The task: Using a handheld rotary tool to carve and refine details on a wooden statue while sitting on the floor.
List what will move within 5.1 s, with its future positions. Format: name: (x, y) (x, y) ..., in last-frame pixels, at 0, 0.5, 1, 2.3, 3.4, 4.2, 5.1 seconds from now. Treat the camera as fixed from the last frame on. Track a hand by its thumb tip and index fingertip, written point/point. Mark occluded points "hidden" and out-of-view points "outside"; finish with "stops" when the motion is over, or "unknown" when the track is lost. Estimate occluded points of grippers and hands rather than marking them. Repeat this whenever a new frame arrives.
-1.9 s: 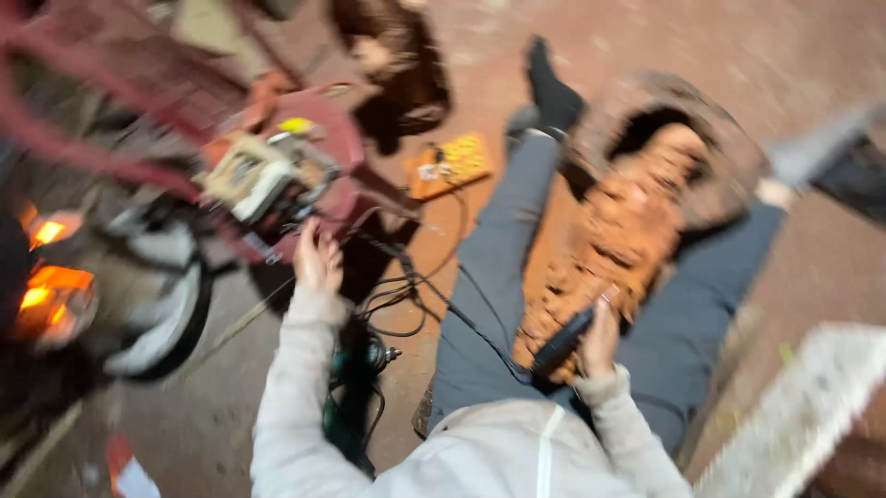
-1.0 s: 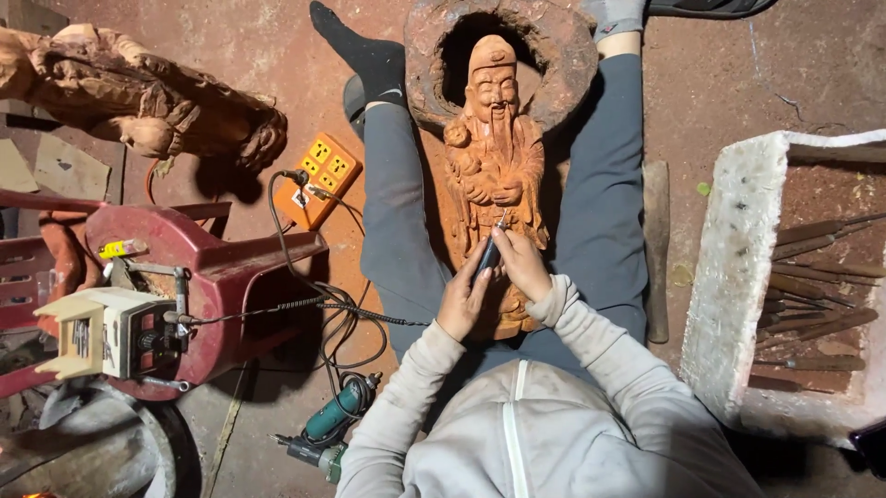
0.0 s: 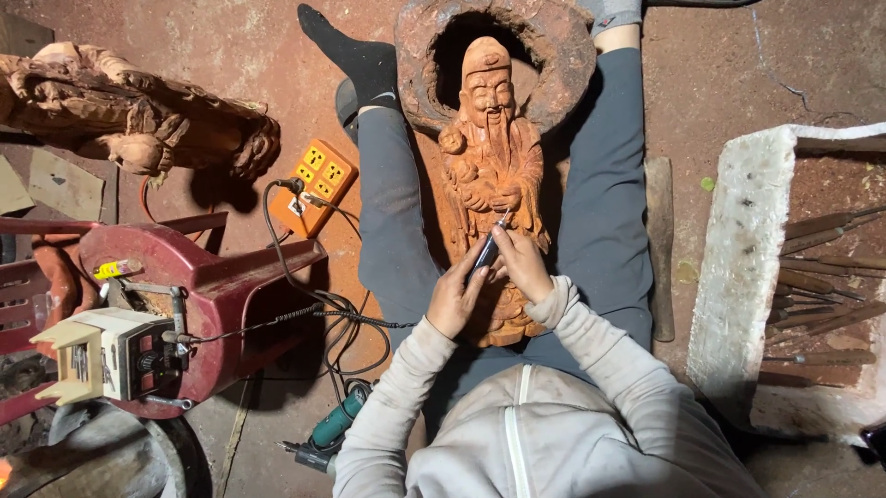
dark pen-shaped rotary carving tool: (487, 252) (486, 250) (485, 249) (477, 256) (472, 248) stops
left hand: (488, 270)/(487, 237) (486, 271)/(487, 238) (484, 269)/(485, 236) (490, 273)/(473, 231) (481, 263)/(469, 235) (480, 257)/(468, 228) (474, 263)/(462, 233)
right hand: (496, 227)/(490, 248) (497, 227)/(488, 246) (497, 225)/(488, 244) (492, 225)/(488, 244) (485, 220)/(488, 238) stops

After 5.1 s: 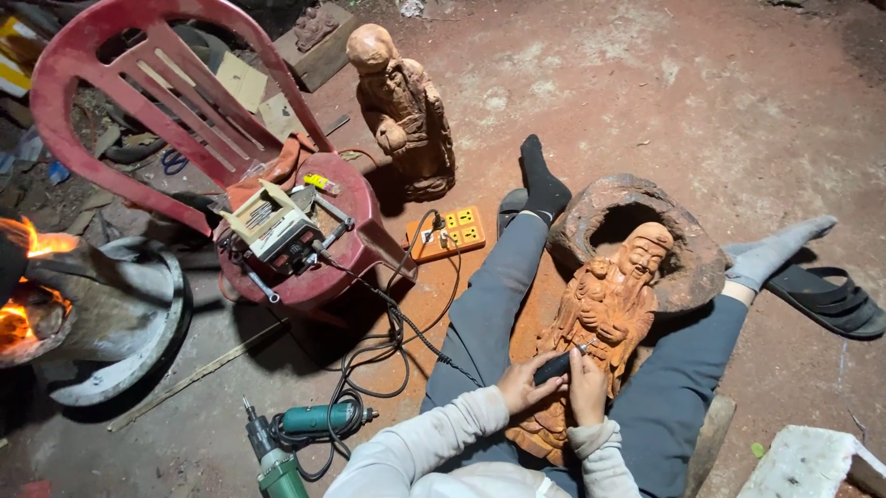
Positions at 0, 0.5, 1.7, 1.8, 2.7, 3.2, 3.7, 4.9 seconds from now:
left hand: (556, 383)/(560, 355) (553, 383)/(558, 353) (558, 391)/(574, 368) stops
right hand: (575, 353)/(565, 369) (574, 353)/(566, 372) (563, 371)/(546, 384) (565, 370)/(546, 381) stops

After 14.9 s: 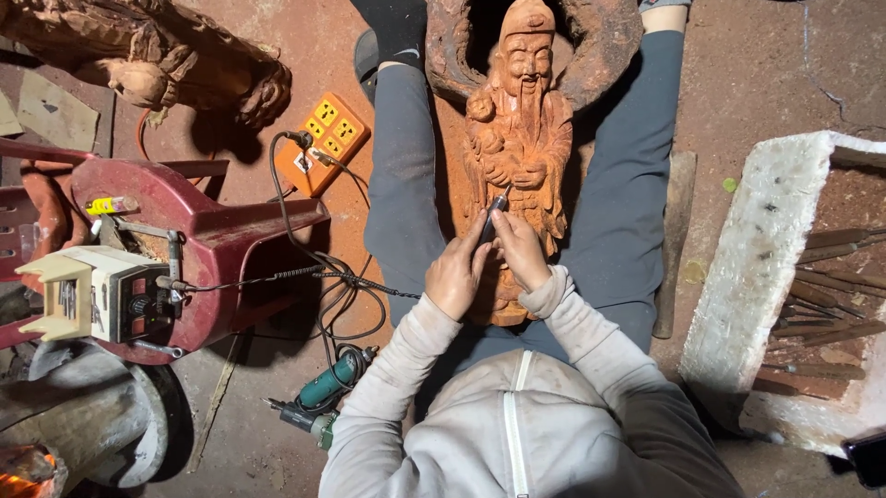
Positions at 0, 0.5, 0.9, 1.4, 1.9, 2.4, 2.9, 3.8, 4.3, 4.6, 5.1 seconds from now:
dark pen-shaped rotary carving tool: (487, 228) (486, 229) (485, 228) (487, 227) (490, 227) (488, 227) (495, 225) (504, 226) (508, 226) (508, 225) (504, 233)
left hand: (487, 247)/(486, 214) (485, 248)/(484, 215) (484, 247)/(483, 214) (486, 247)/(485, 215) (489, 246)/(489, 215) (485, 246)/(486, 215) (490, 245)/(495, 213) (501, 248)/(501, 215) (506, 245)/(507, 212) (508, 246)/(507, 212) (511, 253)/(506, 213)

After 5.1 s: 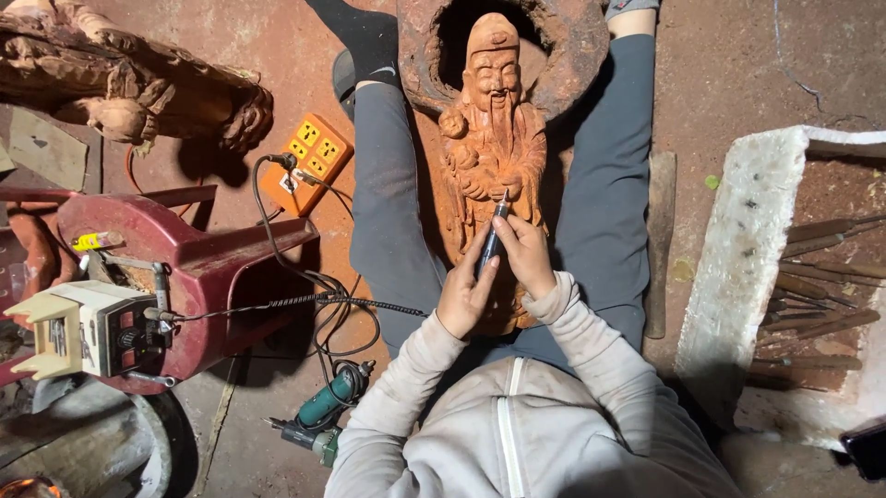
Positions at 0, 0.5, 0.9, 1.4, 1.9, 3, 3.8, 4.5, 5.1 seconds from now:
dark pen-shaped rotary carving tool: (490, 242) (487, 241) (482, 240) (482, 240) (482, 239) (485, 259) (456, 243) (458, 244) (465, 238)
left hand: (497, 262)/(489, 223) (492, 262)/(486, 222) (487, 259)/(478, 220) (486, 259)/(478, 220) (486, 258)/(478, 220) (488, 279)/(475, 237) (454, 259)/(453, 226) (457, 263)/(452, 225) (468, 257)/(459, 219)
right hand: (493, 220)/(489, 238) (490, 219)/(489, 241) (483, 218)/(483, 242) (484, 218)/(485, 243) (485, 218)/(486, 243) (485, 236)/(485, 252) (472, 220)/(466, 236) (462, 218)/(465, 237) (472, 210)/(473, 231)

